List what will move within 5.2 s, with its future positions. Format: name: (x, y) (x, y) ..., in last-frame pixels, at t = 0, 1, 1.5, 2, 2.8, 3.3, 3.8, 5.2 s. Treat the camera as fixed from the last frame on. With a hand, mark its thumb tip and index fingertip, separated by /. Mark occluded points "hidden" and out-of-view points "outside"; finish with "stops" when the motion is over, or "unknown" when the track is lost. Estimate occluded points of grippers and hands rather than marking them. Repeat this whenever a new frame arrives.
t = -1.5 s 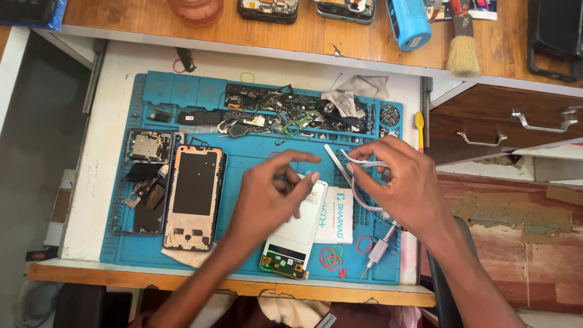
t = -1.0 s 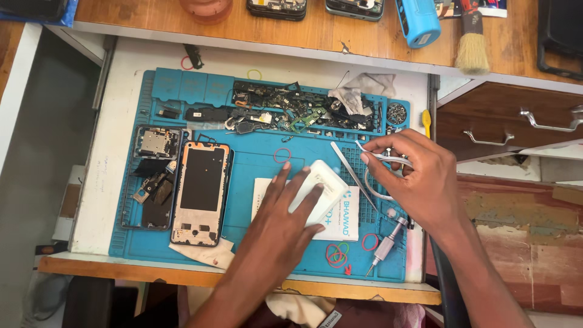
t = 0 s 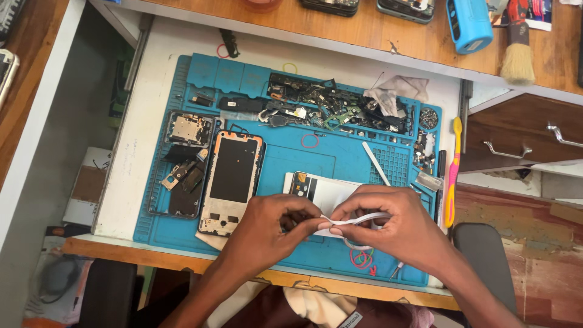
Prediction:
thin roll of white tape: (366, 230) (356, 219) (357, 220) (358, 221) (357, 221) (358, 222) (358, 221) (382, 223)
left hand: (326, 227)/(321, 223) (297, 196)/(292, 187) (299, 201)/(297, 183) (300, 203)/(298, 184) (302, 207)/(297, 180) (306, 211)/(299, 180) (317, 217)/(311, 186) (313, 215)/(307, 187)
right hand: (340, 231)/(335, 217) (335, 201)/(334, 188) (335, 199)/(334, 185) (336, 198)/(336, 184) (336, 199)/(335, 185) (335, 199)/(334, 185) (335, 198)/(334, 184) (355, 216)/(346, 202)

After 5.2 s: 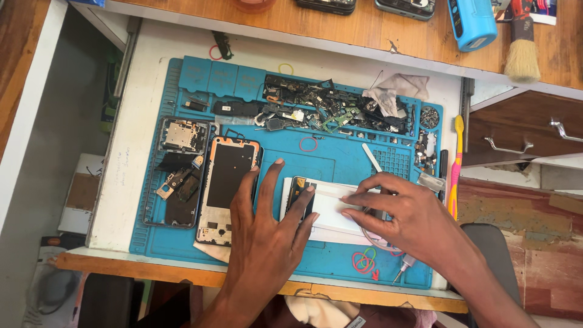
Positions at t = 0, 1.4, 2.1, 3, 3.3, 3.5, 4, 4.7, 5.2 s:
thin roll of white tape: (384, 228) (390, 226) (389, 229) (413, 219) (413, 221) (413, 221) (417, 222) (417, 228) (419, 230)
left hand: (314, 221)/(307, 192) (336, 239)/(332, 200) (324, 227)/(308, 191) (331, 245)/(317, 190) stops
right hand: (357, 221)/(347, 206) (356, 218)/(350, 205) (355, 222)/(352, 206) (376, 224)/(372, 201) (369, 224)/(368, 202) (371, 225)/(367, 202) (379, 226)/(369, 202) (371, 228)/(356, 200) (369, 230)/(354, 200)

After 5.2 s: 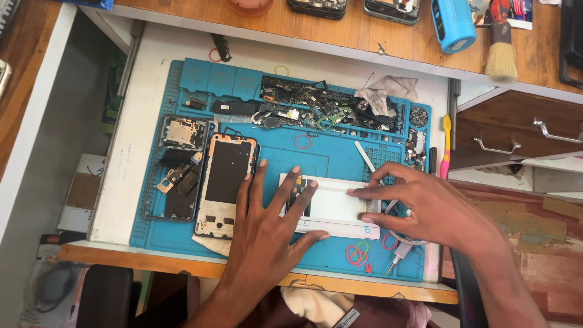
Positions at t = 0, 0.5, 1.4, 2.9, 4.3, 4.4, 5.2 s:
thin roll of white tape: (408, 220) (411, 222) (412, 233) (410, 235) (412, 236) (413, 236) (406, 248)
left hand: (326, 235)/(312, 184) (348, 232)/(344, 189) (330, 237)/(328, 199) (349, 230)/(341, 213) (366, 208)/(351, 227) (366, 207)/(352, 226) (332, 244)/(335, 190)
right hand: (361, 222)/(347, 194) (377, 214)/(362, 185) (375, 236)/(362, 208) (388, 208)/(387, 199) (383, 219)/(384, 209) (385, 225)/(385, 214) (382, 239)/(377, 229)

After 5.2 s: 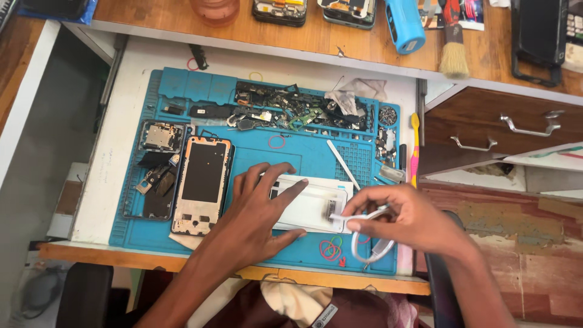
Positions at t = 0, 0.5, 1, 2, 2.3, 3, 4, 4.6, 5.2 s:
thin roll of white tape: (373, 237) (339, 243) (323, 227) (313, 225) stops
left hand: (303, 236)/(304, 183) (298, 232)/(297, 201) (285, 217)/(278, 224) (253, 188)/(252, 182) (253, 189)/(253, 180) (251, 194)/(250, 186) (250, 196)/(251, 189) (252, 202)/(254, 194) (271, 215)/(264, 203)
right hand: (351, 229)/(347, 221) (314, 225)/(314, 223) (303, 222)/(300, 199) (294, 208)/(295, 195) stops

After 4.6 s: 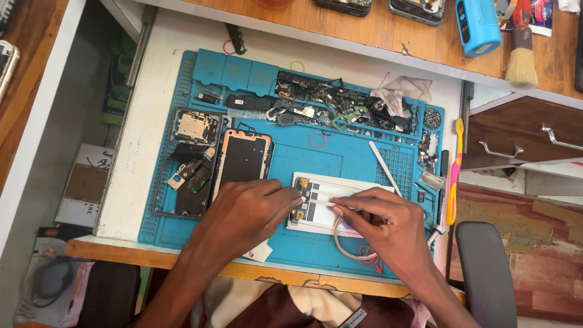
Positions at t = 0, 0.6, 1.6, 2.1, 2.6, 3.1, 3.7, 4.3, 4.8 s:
thin roll of white tape: (359, 234) (358, 236) (386, 237) (386, 239) (388, 237) (390, 238) (393, 238) (401, 238) (406, 239)
left hand: (294, 205)/(295, 196) (314, 220)/(306, 206) (307, 217)/(303, 206) (307, 217)/(303, 205) (328, 232)/(329, 206) (317, 218)/(310, 204) (318, 223)/(319, 203) (318, 236)/(328, 207) (316, 236)/(327, 208)
right hand: (341, 213)/(338, 198) (340, 213)/(338, 198) (369, 225)/(346, 213) (373, 226)/(347, 212) (371, 228)/(345, 212) (369, 229)/(353, 216) (367, 230)/(356, 215) (375, 240)/(364, 214) (377, 242)/(365, 215)

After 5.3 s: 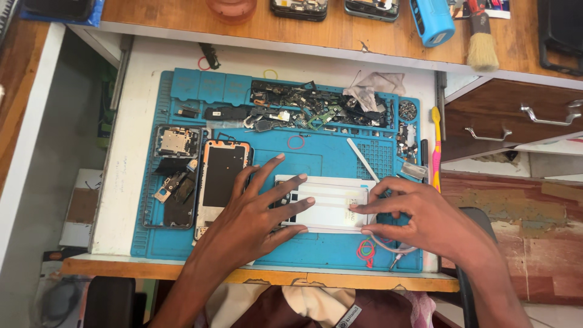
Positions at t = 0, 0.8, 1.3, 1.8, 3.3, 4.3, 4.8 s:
thin roll of white tape: (394, 229) (405, 231) (405, 231) (412, 232) (372, 231) (351, 239) (346, 241)
left hand: (301, 234)/(310, 206) (311, 236)/(318, 205) (362, 209)/(349, 229) (359, 210)/(350, 221) (337, 210)/(333, 217) (281, 195)/(273, 206) (283, 202)/(274, 202)
right hand: (370, 233)/(354, 208) (375, 226)/(362, 211) (381, 206)/(380, 199) (379, 210)/(383, 204) (356, 220)/(353, 207) (330, 226)/(329, 211) (324, 226)/(326, 212)

